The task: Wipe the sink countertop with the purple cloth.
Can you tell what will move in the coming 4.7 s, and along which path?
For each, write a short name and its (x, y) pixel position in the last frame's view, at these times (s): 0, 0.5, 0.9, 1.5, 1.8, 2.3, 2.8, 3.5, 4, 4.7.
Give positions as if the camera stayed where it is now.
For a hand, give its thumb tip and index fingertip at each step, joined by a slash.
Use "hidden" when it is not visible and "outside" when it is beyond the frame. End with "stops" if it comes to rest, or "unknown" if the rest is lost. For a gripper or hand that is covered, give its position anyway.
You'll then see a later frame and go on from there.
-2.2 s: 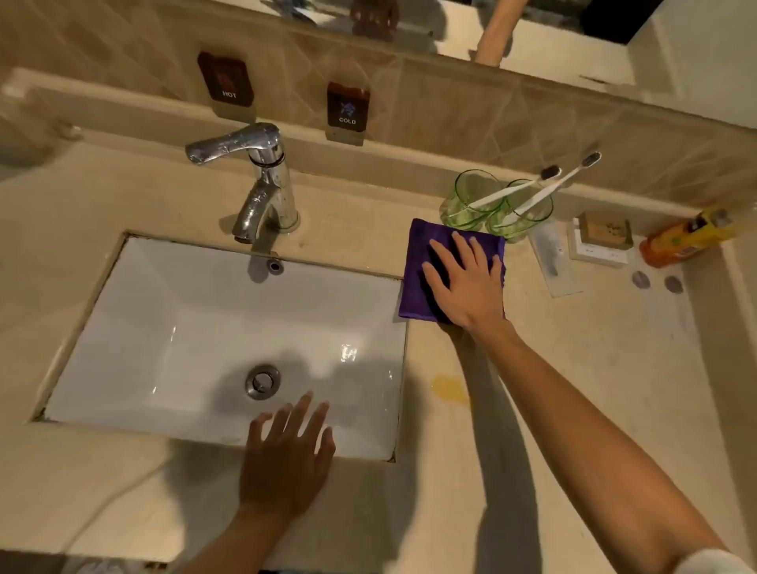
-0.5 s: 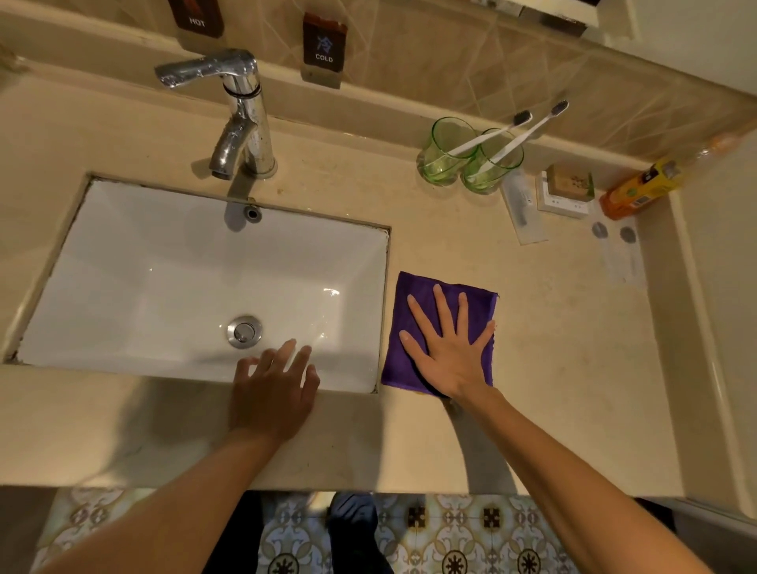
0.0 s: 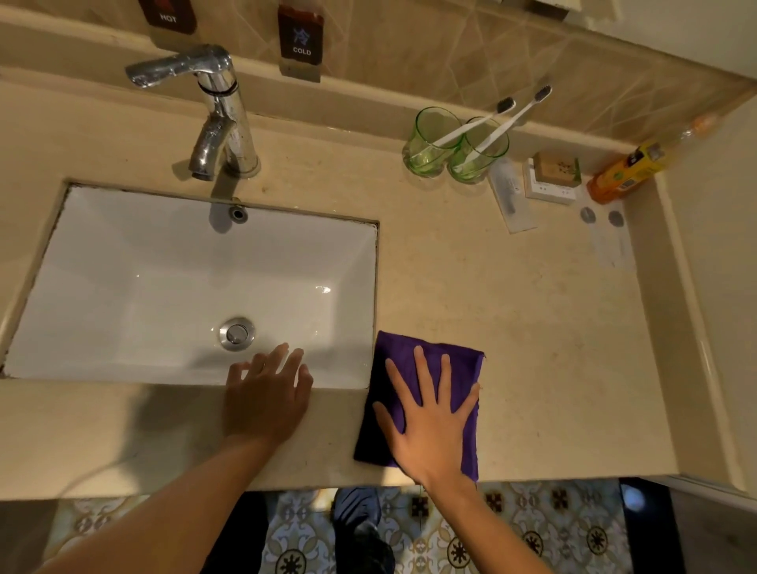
purple cloth: (421, 406) (426, 345) (425, 237) (424, 349) (424, 444) (416, 441) (244, 441) (121, 444) (333, 437) (26, 445)
left hand: (299, 372)/(296, 363) (300, 372)/(298, 363) (301, 369)/(298, 357) (294, 371)/(292, 364) (279, 363)/(276, 345) (9, 357)/(21, 312) outside outside stops
right hand: (379, 402)/(394, 360) (384, 346)/(391, 308) (388, 234)/(393, 205) (384, 349)/(391, 312) (382, 453)/(388, 406) (376, 447)/(390, 405) (192, 454)/(209, 403) (54, 461)/(69, 409) (296, 438)/(311, 394) outside

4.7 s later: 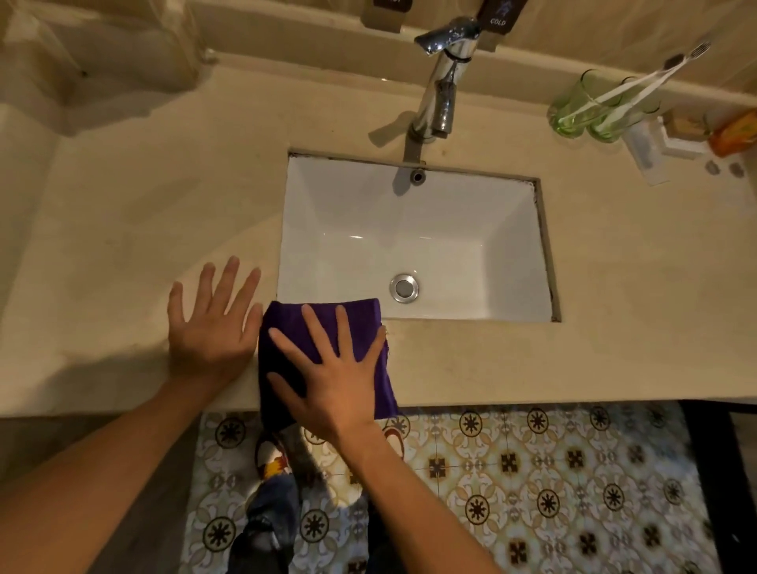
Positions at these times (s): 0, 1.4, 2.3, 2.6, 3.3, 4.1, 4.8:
purple cloth: (326, 362) (230, 368) (252, 110) (256, 98) (222, 331) (243, 150) (292, 105)
left hand: (250, 306)/(246, 267) (142, 249)/(151, 219) (156, 241)/(161, 208) (157, 237)/(162, 208) (150, 237)/(154, 202) (158, 246)/(162, 210) (152, 245)/(161, 212)
right hand: (275, 374)/(278, 327) (169, 390)/(178, 344) (204, 95)/(220, 71) (207, 85)/(223, 62) (176, 340)/(183, 292) (207, 138)/(216, 111) (257, 97)/(261, 75)

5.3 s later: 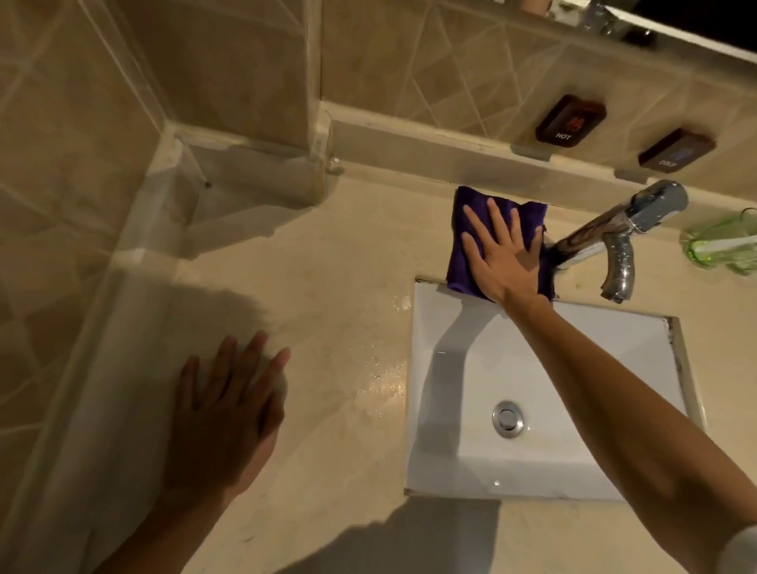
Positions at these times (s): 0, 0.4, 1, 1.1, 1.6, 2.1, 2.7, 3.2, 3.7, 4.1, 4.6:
purple cloth: (500, 246) (377, 222) (506, 240) (503, 238) (503, 241) (542, 281) (616, 296) (638, 264) (628, 266) (640, 268) (619, 261)
left hand: (269, 393)/(274, 350) (272, 394)/(273, 351) (270, 397)/(272, 357) (268, 398)/(270, 355) (275, 393)/(272, 354) (313, 334)/(307, 322) (486, 252)/(480, 233) (488, 248)/(481, 221) stops
right hand: (469, 235)/(470, 206) (331, 215)/(336, 183) (481, 235)/(480, 206) (477, 231)/(476, 203) (475, 233)/(476, 205) (524, 293)/(517, 261) (609, 313)/(598, 283) (617, 254)/(612, 230) (618, 259)/(608, 238) (617, 254)/(611, 232) (610, 248)/(597, 225)

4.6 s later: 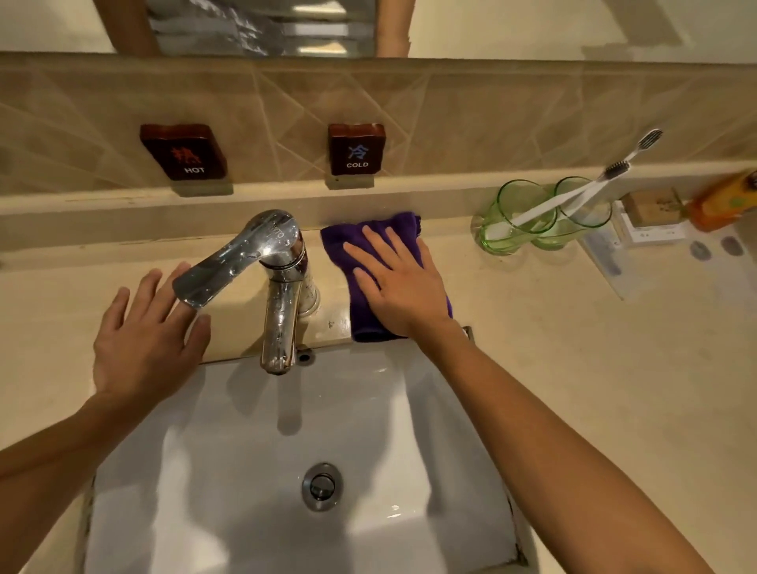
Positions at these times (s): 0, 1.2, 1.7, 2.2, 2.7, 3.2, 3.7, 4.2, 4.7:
purple cloth: (384, 277) (570, 470) (546, 342) (538, 324) (593, 530) (545, 383) (536, 342) (607, 544) (551, 362)
left hand: (198, 313)/(198, 278) (199, 315)/(203, 282) (199, 316)/(205, 280) (196, 317)/(201, 283) (213, 327)/(212, 284) (218, 326)/(205, 275) (221, 326)/(207, 273) (213, 327)/(200, 278) (211, 330)/(199, 285)
right hand: (362, 267)/(353, 241) (526, 473)/(525, 422) (498, 338)/(497, 303) (492, 318)/(493, 283) (542, 536)/(527, 482) (495, 379)/(488, 342) (492, 340)/(487, 304) (552, 554)/(534, 501) (502, 363)/(495, 326)

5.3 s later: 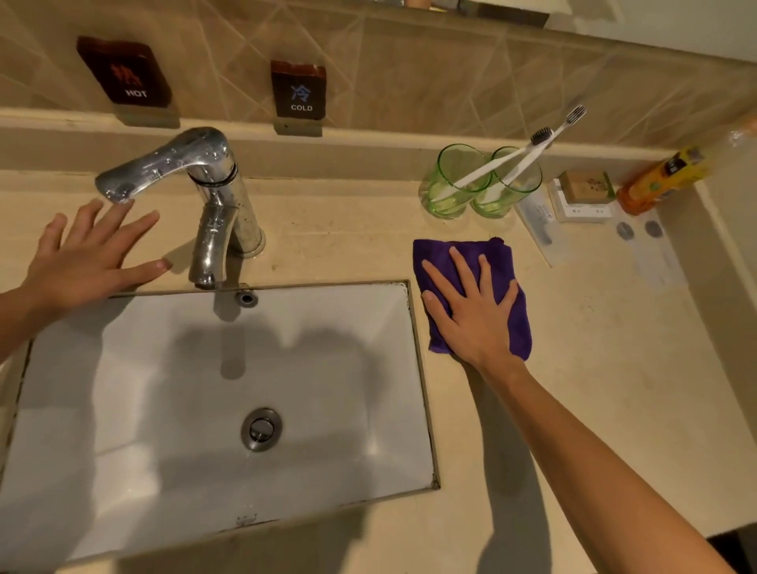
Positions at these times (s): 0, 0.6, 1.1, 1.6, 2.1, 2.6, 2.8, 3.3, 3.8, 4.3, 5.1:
purple cloth: (472, 298) (495, 465) (493, 499) (483, 512) (388, 562) outside outside outside (482, 514) (488, 377) (488, 367)
left hand: (162, 262)/(151, 212) (130, 309)/(131, 296) outside outside outside outside outside outside outside outside outside
right hand: (430, 292)/(432, 259) (447, 468)/(446, 422) (454, 493)/(451, 443) (435, 509)/(438, 458) (329, 563)/(345, 501) outside outside outside/(250, 553) (440, 508)/(439, 460) (451, 366)/(451, 329) (450, 359)/(449, 318)

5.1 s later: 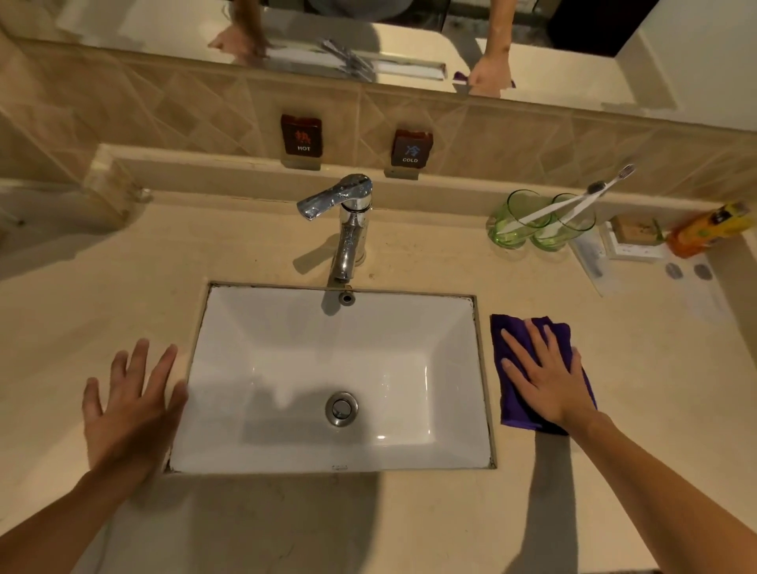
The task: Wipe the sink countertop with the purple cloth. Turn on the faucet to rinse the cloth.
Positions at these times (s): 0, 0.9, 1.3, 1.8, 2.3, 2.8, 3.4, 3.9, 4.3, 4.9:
left hand: (177, 384)/(167, 350) (143, 364)/(160, 348) (186, 356)/(185, 319) (194, 362)/(196, 325) (192, 362)/(191, 320) (192, 363)/(191, 321) (192, 362)/(192, 320) (191, 363)/(192, 319) (192, 362)/(194, 322) (199, 354)/(188, 314)
right hand: (510, 362)/(509, 329) (439, 356)/(447, 344) (363, 380)/(390, 349) (334, 306)/(364, 264) (296, 212)/(300, 178) (300, 208)/(301, 185) (317, 183)/(313, 163) (316, 183)/(313, 165) (312, 185)/(313, 161) (311, 180)/(314, 171)

